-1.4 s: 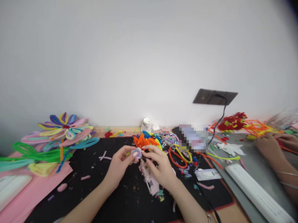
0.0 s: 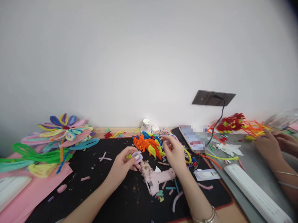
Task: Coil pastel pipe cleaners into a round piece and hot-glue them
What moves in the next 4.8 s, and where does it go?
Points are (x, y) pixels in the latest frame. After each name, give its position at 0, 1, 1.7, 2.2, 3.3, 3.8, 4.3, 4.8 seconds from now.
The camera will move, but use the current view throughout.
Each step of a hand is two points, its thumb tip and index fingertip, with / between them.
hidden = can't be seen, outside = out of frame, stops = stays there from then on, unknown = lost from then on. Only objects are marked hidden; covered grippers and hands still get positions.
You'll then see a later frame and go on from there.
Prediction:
pastel pipe cleaner coil: (137, 157) (138, 158) (140, 162) stops
short pale pink pipe cleaner: (162, 138) (151, 150) (149, 154) (148, 157) stops
left hand: (140, 156)/(138, 153) (141, 156)/(138, 153) (144, 161)/(141, 157) stops
right hand: (165, 143)/(160, 138) (155, 150)/(149, 150) (150, 156)/(147, 155) (150, 158)/(144, 159) stops

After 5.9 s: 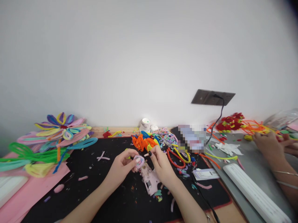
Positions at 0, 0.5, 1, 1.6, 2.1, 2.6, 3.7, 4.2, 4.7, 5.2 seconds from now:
right hand: (152, 153)/(152, 158) (149, 156)/(149, 160) (148, 158)/(149, 163) (147, 159)/(146, 163) (147, 159)/(144, 163) stops

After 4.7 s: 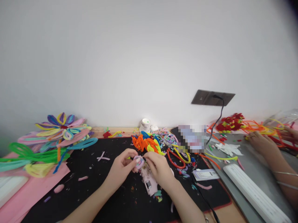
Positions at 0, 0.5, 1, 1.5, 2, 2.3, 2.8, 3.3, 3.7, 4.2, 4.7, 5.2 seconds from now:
short pale pink pipe cleaner: (141, 157) (141, 157) (141, 157) (141, 157) (141, 158) (141, 158) (142, 158) (142, 158) (142, 157) (144, 155) (147, 156) (150, 155)
right hand: (147, 158)/(143, 162) (147, 159)/(142, 162) (147, 158)/(143, 162) (147, 158)/(142, 162) (147, 159)/(142, 162) (147, 159)/(142, 163) (147, 159)/(142, 163) (147, 159)/(142, 163) (147, 158)/(143, 161) (149, 157)/(144, 158) (146, 161)/(144, 158) (146, 159)/(146, 154)

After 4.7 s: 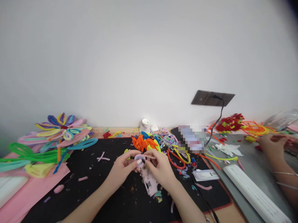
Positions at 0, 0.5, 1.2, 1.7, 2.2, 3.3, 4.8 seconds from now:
pastel pipe cleaner coil: (140, 160) (142, 159) (141, 160) (136, 154) (134, 151) (136, 155) (135, 155)
short pale pink pipe cleaner: (147, 156) (149, 156) (149, 156) (142, 148) (138, 144) (141, 146) (141, 146)
pink hot glue gun: (150, 181) (150, 181) (150, 181) (150, 181) (150, 179) (159, 152) (159, 152)
left hand: (141, 160)/(141, 155) (140, 158)/(141, 153) (139, 160)/(140, 157) (136, 154)/(137, 150) (134, 151)/(133, 147) (137, 153)/(132, 150) (136, 153)/(131, 154)
right hand: (146, 161)/(144, 158) (146, 159)/(146, 155) (145, 161)/(146, 156) (153, 166)/(150, 151) (163, 179)/(152, 172) (157, 162)/(156, 160) (157, 162)/(163, 164)

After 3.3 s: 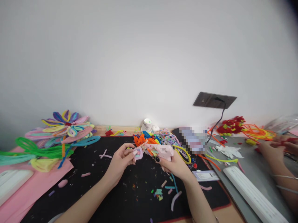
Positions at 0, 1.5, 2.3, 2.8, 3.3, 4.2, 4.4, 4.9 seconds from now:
right hand: (159, 161)/(157, 159) (159, 160)/(164, 163) (160, 164)/(162, 166) (160, 164)/(163, 166) (160, 162)/(164, 162) (161, 162)/(165, 161) (161, 163)/(164, 163) (160, 166)/(162, 167)

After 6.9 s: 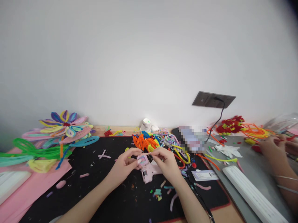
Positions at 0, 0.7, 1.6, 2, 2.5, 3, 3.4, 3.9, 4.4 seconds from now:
left hand: (142, 162)/(142, 153) (144, 163)/(145, 156) (142, 158)/(140, 157) (141, 155)/(137, 156) stops
right hand: (153, 155)/(150, 158) (152, 155)/(149, 158) (150, 158)/(146, 159) (148, 158)/(148, 161) stops

